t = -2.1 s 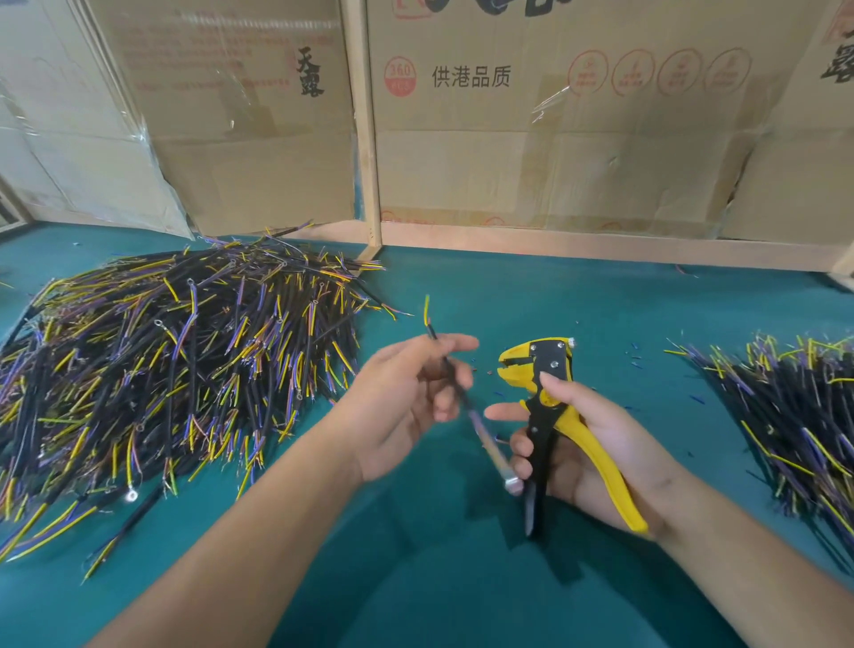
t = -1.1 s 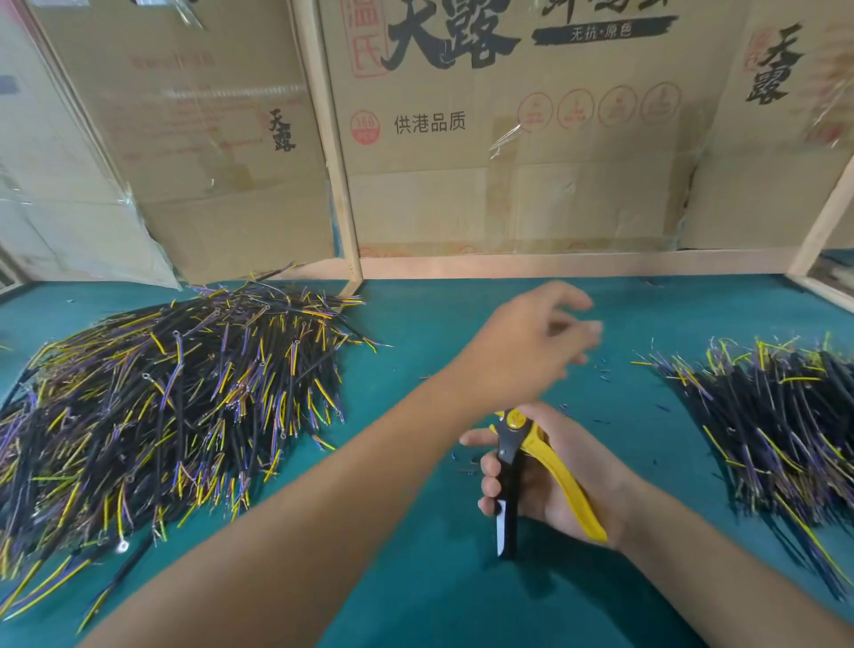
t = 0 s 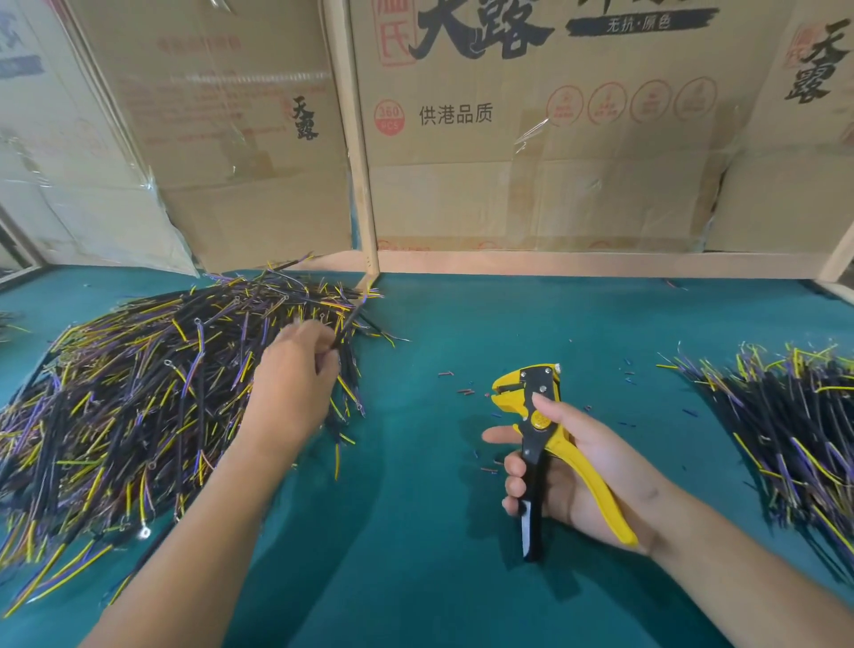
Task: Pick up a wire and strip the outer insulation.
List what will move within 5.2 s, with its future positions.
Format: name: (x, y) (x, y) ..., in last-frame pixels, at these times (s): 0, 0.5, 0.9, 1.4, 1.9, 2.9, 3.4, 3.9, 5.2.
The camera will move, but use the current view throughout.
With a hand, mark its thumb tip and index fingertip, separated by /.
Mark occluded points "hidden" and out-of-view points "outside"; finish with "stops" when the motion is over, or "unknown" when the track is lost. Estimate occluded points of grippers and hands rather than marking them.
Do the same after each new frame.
yellow and black wire stripper: (542, 428) (541, 428) (539, 427) (539, 426) (538, 426) (538, 428) (537, 425) (573, 408) (587, 403)
black sheathed multicore wire: hidden (371, 348) (405, 365) (416, 386) (418, 385) (420, 391) (421, 398) (487, 413) (492, 410)
left hand: (325, 350)/(329, 345) (379, 348)/(364, 349) (402, 347)/(413, 355) (423, 353)/(414, 381) (430, 354)/(431, 379) (421, 353)/(442, 353) (439, 356)/(453, 362) (494, 392)/(511, 434) (494, 403)/(515, 399)
right hand: (522, 404)/(480, 446) (521, 402)/(479, 446) (518, 402)/(477, 445) (522, 399)/(480, 443) (518, 401)/(477, 446) (520, 398)/(478, 445) (516, 408)/(489, 446) (528, 406)/(519, 408) (539, 400)/(544, 418)

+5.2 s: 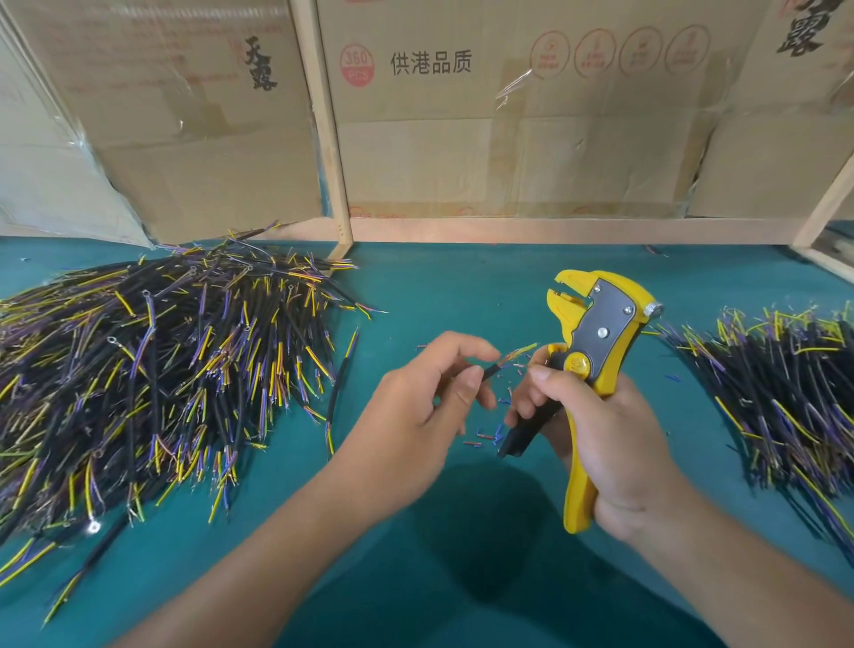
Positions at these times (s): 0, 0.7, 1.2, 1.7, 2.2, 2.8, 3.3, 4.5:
yellow and black wire stripper: (576, 370) (558, 387) (555, 388) (559, 386) (565, 383) (562, 388) (553, 394) (509, 411)
black sheathed multicore wire: (475, 381) (456, 392) (462, 395) (470, 394) (477, 399) (465, 410) (450, 401) (401, 348)
left hand: (477, 373)/(500, 369) (479, 380)/(487, 373) (492, 384)/(492, 376) (485, 384)/(480, 381) (500, 394)/(491, 388) (504, 389)/(496, 401) (472, 392)/(480, 413) (420, 327)/(419, 354)
right hand: (525, 369)/(531, 387) (511, 389)/(510, 399) (504, 387)/(508, 402) (511, 383)/(509, 399) (520, 371)/(519, 396) (511, 377)/(512, 393) (500, 387)/(501, 399) (470, 453)/(449, 455)

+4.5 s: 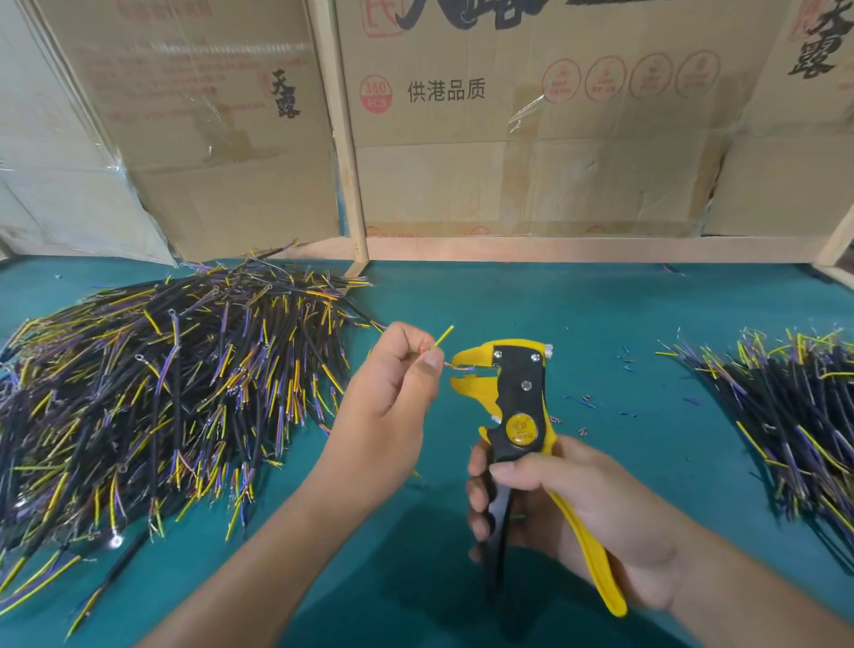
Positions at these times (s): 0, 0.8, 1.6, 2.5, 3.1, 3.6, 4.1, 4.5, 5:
yellow and black wire stripper: (523, 436) (540, 437) (548, 436) (546, 415) (543, 425) (546, 436) (539, 439) (544, 440) (548, 428)
right hand: (484, 477)/(463, 478) (485, 464)/(509, 485) (494, 455)/(517, 493) (518, 427)/(527, 473) (508, 434)/(518, 479) (529, 440)/(511, 483) (501, 414)/(479, 467) (506, 451)/(509, 498) (516, 435)/(534, 489)

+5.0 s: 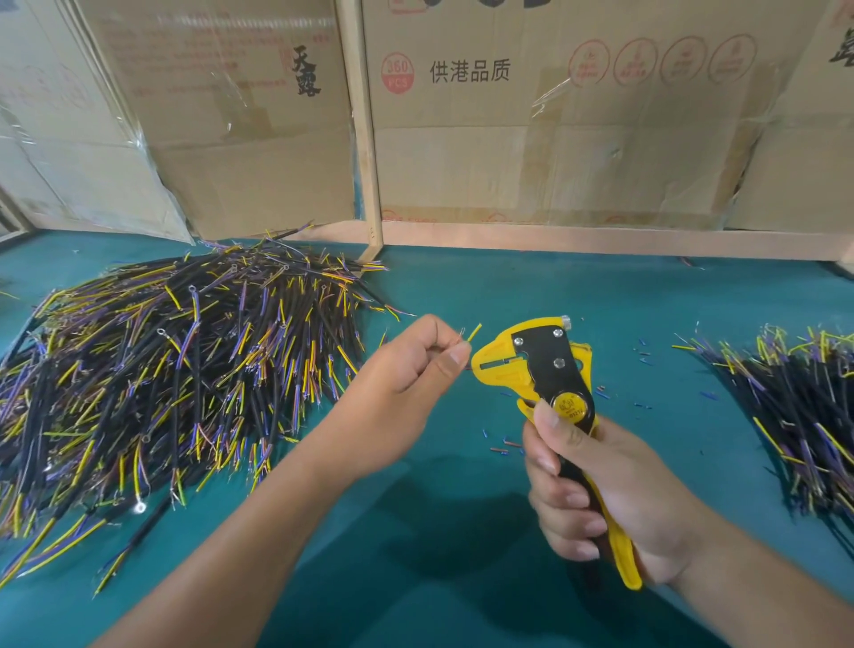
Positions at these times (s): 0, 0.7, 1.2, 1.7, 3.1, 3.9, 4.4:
yellow and black wire stripper: (570, 414) (568, 403) (552, 420) (558, 417) hidden hidden (545, 427)
black sheathed multicore wire: (435, 359) (420, 344) (441, 357) (443, 357) hidden hidden (439, 360)
left hand: (467, 346)/(462, 370) (436, 338)/(443, 337) (454, 352)/(479, 355) (463, 346)/(483, 352) unknown
right hand: (539, 419)/(552, 474) (546, 389)/(513, 426) (532, 415)/(497, 450) (536, 411)/(503, 445) unknown

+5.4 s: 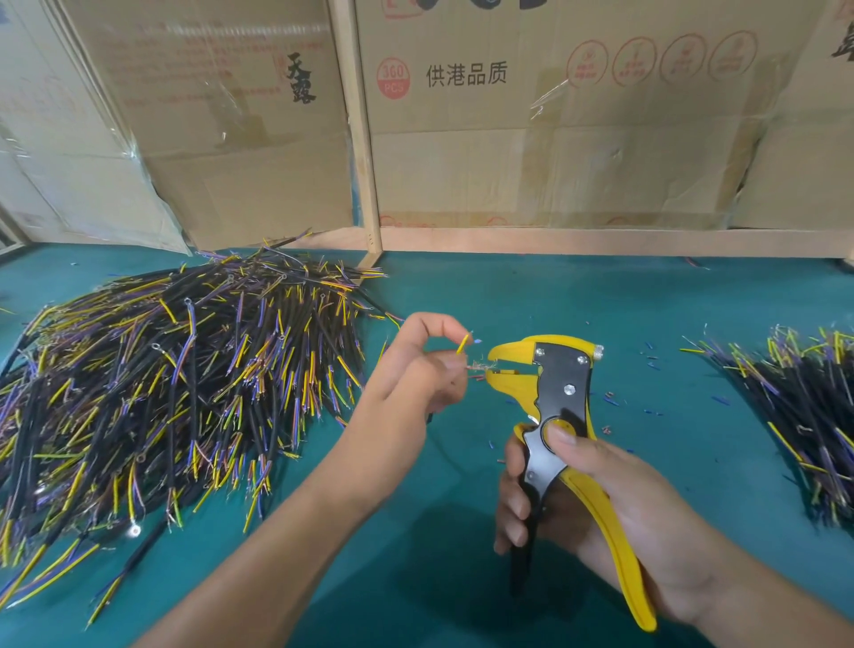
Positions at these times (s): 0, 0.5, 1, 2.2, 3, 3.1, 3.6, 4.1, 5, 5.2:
yellow and black wire stripper: hidden hidden hidden (555, 447) (570, 446) (577, 440) (585, 429) stops
black sheathed multicore wire: hidden hidden hidden (444, 372) (457, 373) (459, 373) (458, 374) (454, 373) (476, 389) (513, 412)

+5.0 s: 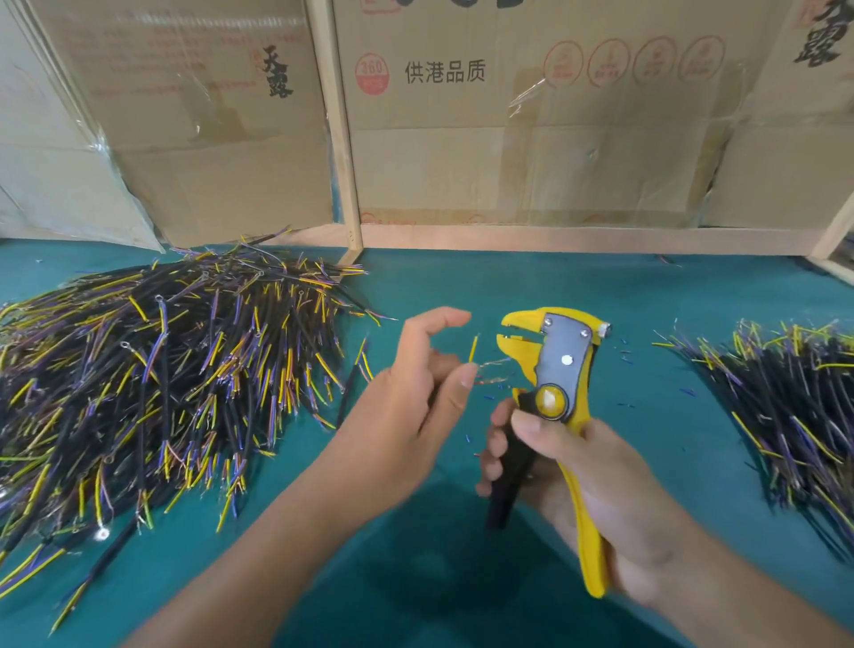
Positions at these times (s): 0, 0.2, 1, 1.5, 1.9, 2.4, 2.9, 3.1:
yellow and black wire stripper: (550, 408) (552, 413) (569, 413) (574, 413) (577, 406) (588, 396) (570, 398) (571, 400)
black sheathed multicore wire: (447, 382) (482, 404) (495, 415) (499, 419) (496, 415) (485, 405) (487, 411) (490, 414)
left hand: (472, 363)/(474, 318) (509, 392)/(520, 340) (521, 406)/(516, 321) (525, 411)/(538, 337) (516, 404)/(535, 337) (505, 395)/(512, 321) (508, 399)/(525, 336) (513, 404)/(528, 342)
right hand: (505, 432)/(487, 430) (497, 432)/(491, 435) (520, 415)/(512, 431) (523, 413)/(518, 433) (524, 409)/(524, 431) (538, 402)/(540, 419) (520, 407)/(513, 419) (519, 400)/(521, 419)

